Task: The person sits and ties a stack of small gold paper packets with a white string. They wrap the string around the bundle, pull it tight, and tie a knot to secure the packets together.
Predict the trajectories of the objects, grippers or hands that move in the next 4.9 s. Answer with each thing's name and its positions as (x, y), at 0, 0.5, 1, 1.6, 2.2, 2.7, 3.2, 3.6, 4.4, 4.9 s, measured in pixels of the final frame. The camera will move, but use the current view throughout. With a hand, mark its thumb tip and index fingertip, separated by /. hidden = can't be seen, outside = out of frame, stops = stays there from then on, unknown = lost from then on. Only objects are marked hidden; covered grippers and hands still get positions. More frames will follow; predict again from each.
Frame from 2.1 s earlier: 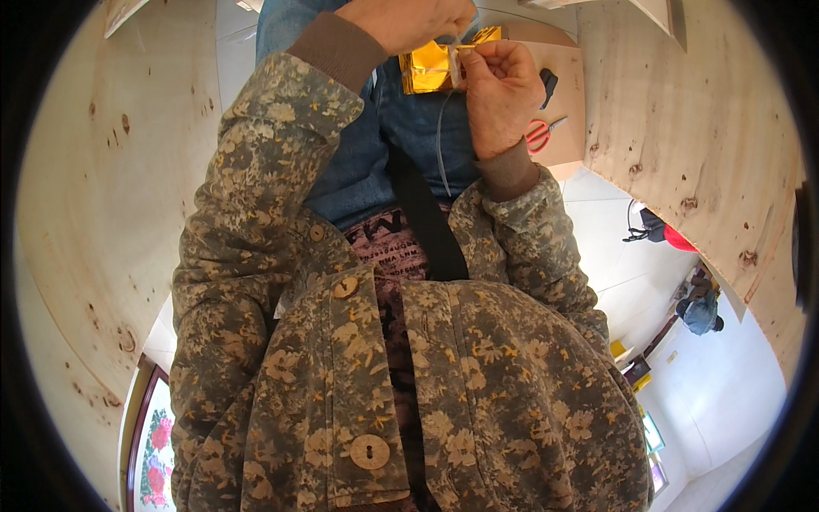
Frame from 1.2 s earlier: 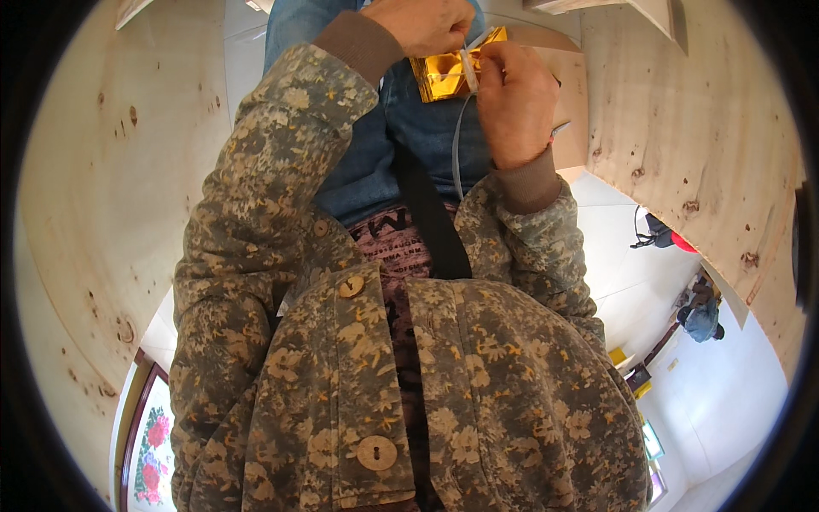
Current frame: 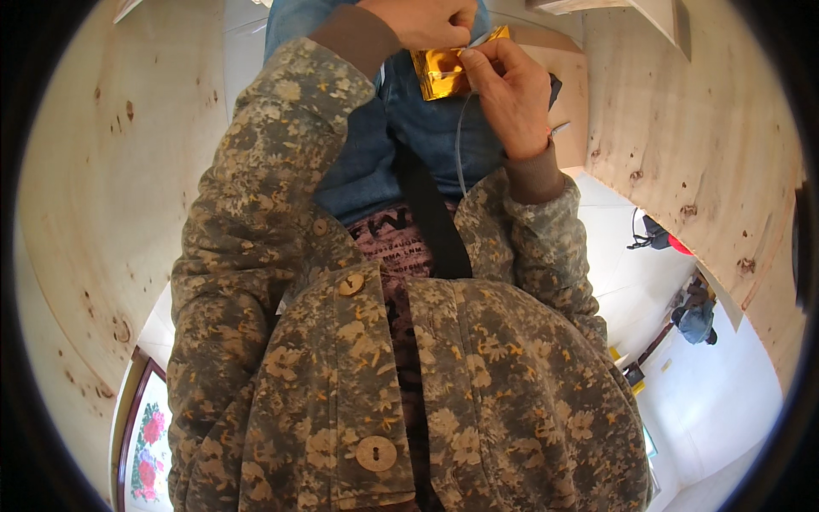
bundle of gold paper packets: (461, 65) (459, 65) (459, 67) (452, 74) (451, 77) (448, 75) (450, 77) (452, 80) (454, 77) (460, 77)
white string: (466, 61) (464, 58) (467, 61) (459, 67) stops
left hand: (460, 36)/(449, 29) (467, 38)/(451, 35) (476, 33)/(459, 42) (477, 45)/(454, 47) (473, 46)/(450, 51) (470, 52)/(452, 52) (472, 55)/(454, 52) (459, 41)/(445, 41) (449, 40)/(436, 38) (469, 53)/(458, 44)
right hand: (463, 54)/(470, 59) (463, 55)/(469, 63) (465, 61)/(471, 67) (462, 68)/(467, 72) (462, 76)/(471, 81) (458, 71)/(464, 72) (459, 68)/(467, 69) (462, 75)/(465, 74) stops

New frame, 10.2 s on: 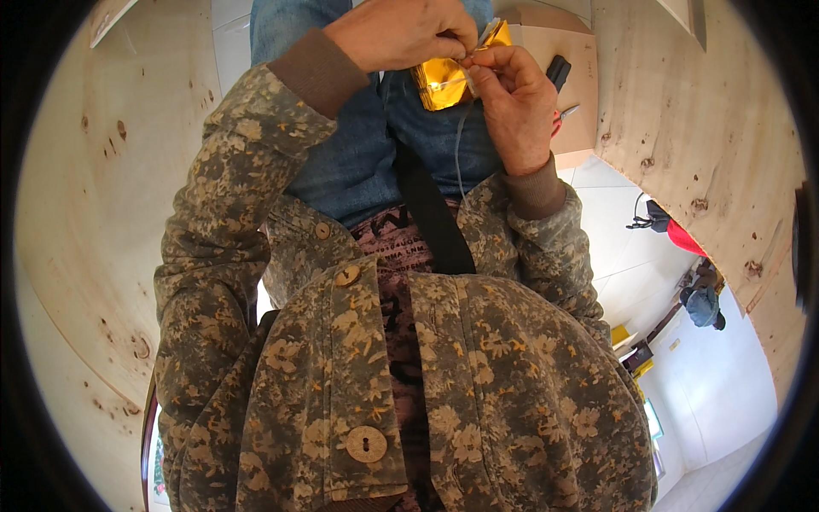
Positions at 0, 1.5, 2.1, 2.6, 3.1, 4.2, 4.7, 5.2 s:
bundle of gold paper packets: (458, 72) (456, 69) (456, 70) (456, 68) (460, 66) (461, 62) (458, 60) (460, 54)
left hand: (463, 51)/(461, 41) (469, 55)/(445, 55) (467, 51)/(444, 55) (466, 48)/(459, 53) (469, 36)/(458, 35) (454, 28)/(442, 26) (445, 18)/(434, 18) (399, 31)/(376, 23)
right hand: (471, 63)/(474, 59) (459, 64)/(477, 61) (455, 65)/(475, 60) (468, 62)/(478, 63) (469, 68)/(476, 66) (462, 76)/(470, 70) (463, 85)/(475, 86) (525, 55)/(527, 50)

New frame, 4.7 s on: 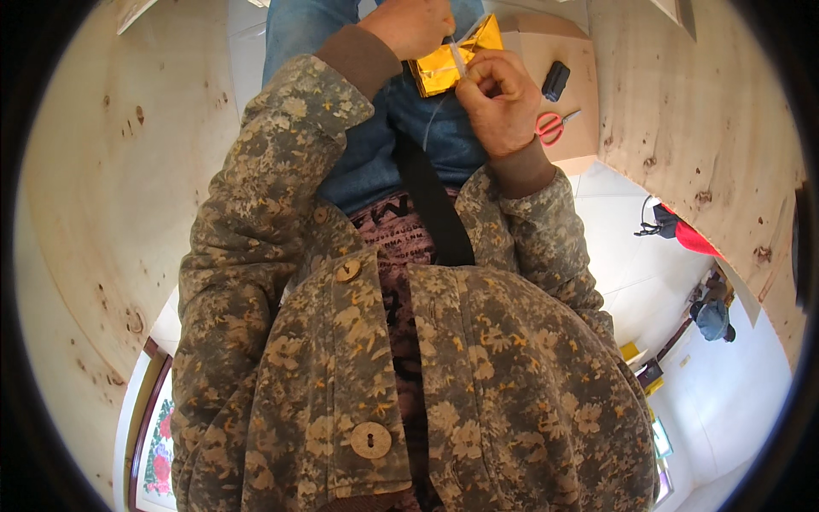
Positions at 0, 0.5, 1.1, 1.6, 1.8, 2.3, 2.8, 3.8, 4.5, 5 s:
bundle of gold paper packets: (456, 60) (456, 53) (467, 21) (491, 19) (497, 15) (519, 28) (527, 43) outside outside outside
white string: (457, 59) (456, 56) (465, 19) (490, 30) (494, 30) (523, 34) (529, 45) (522, 29) (460, 118) (468, 151)
left hand: (443, 23)/(433, 24) (399, 32)/(379, 28) (399, 19)/outside (424, 58)/outside (435, 107)/outside (507, 122)/outside (500, 148)/outside (516, 78)/outside (514, 60)/outside (530, 94)/(545, 8)
right hand: (460, 81)/(470, 81) (516, 51)/(519, 47) (525, 28)/(514, 7) (676, 78)/outside (691, 94)/outside (707, 116)/outside (704, 104)/outside (574, 8)/outside outside (521, 8)/outside

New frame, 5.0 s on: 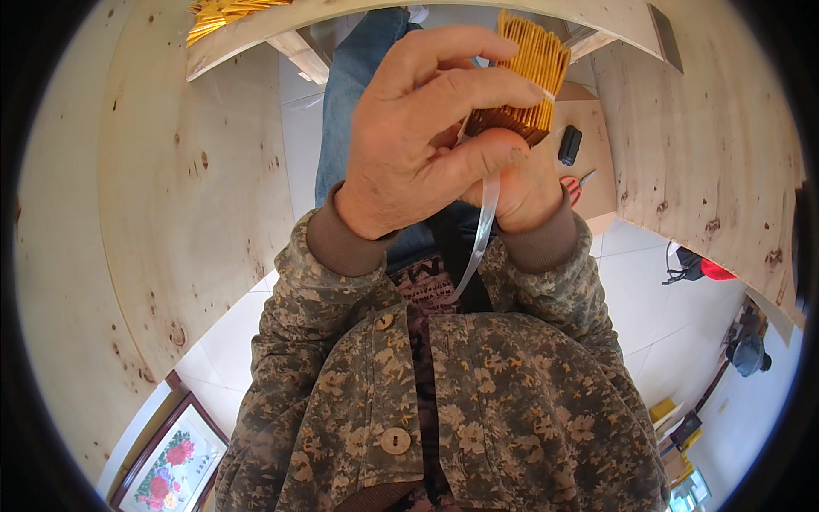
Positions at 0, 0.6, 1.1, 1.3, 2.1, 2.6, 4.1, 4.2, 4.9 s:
bundle of gold paper packets: (522, 81) (509, 83) (515, 82) (507, 86) (500, 94) (508, 102) (479, 103) (479, 103) (523, 63)
white string: (488, 211) (460, 198) (525, 120) (520, 128) (509, 135) (514, 105) (470, 100) (471, 102) (530, 92)
left hand: (521, 157)/(522, 91) (483, 148)/(507, 110) (481, 142)/(478, 102) (479, 158)/(492, 119) (475, 163)/(486, 138) (490, 114)/(447, 47) (420, 28)/(427, 52) (413, 27)/(427, 50) (488, 127)/(488, 141)
right hand: (520, 87)/(472, 70) (535, 89)/(478, 66) (558, 86)/(498, 65) (542, 84)/(481, 68) (533, 85)/(485, 68) (614, 96)/(572, 66) (501, 101)/(491, 70) (497, 102)/(487, 73) (561, 84)/(524, 62)

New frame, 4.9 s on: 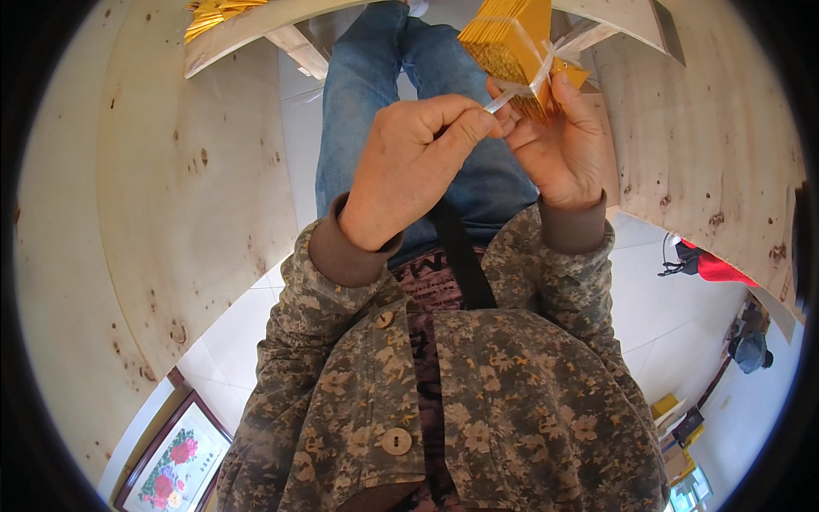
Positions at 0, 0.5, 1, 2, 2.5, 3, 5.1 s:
bundle of gold paper packets: (525, 54) (536, 58) (539, 60) (495, 102) (511, 92) (523, 79) (498, 78)
white string: (532, 83) (524, 68) (525, 66) (499, 97) (515, 91) (520, 75) (496, 80)
left hand: (491, 117)/(490, 132) (503, 140)/(502, 153) (502, 167)/(496, 176) (437, 119)/(447, 131) (429, 125)/(426, 111) (479, 141)/(485, 107) (491, 128)/(494, 119)
right hand: (564, 75)/(526, 53) (558, 77)/(547, 58) (557, 82)/(550, 59) (500, 134)/(531, 121) (511, 119)/(553, 103) (496, 115)/(546, 87) (505, 108)/(524, 82)

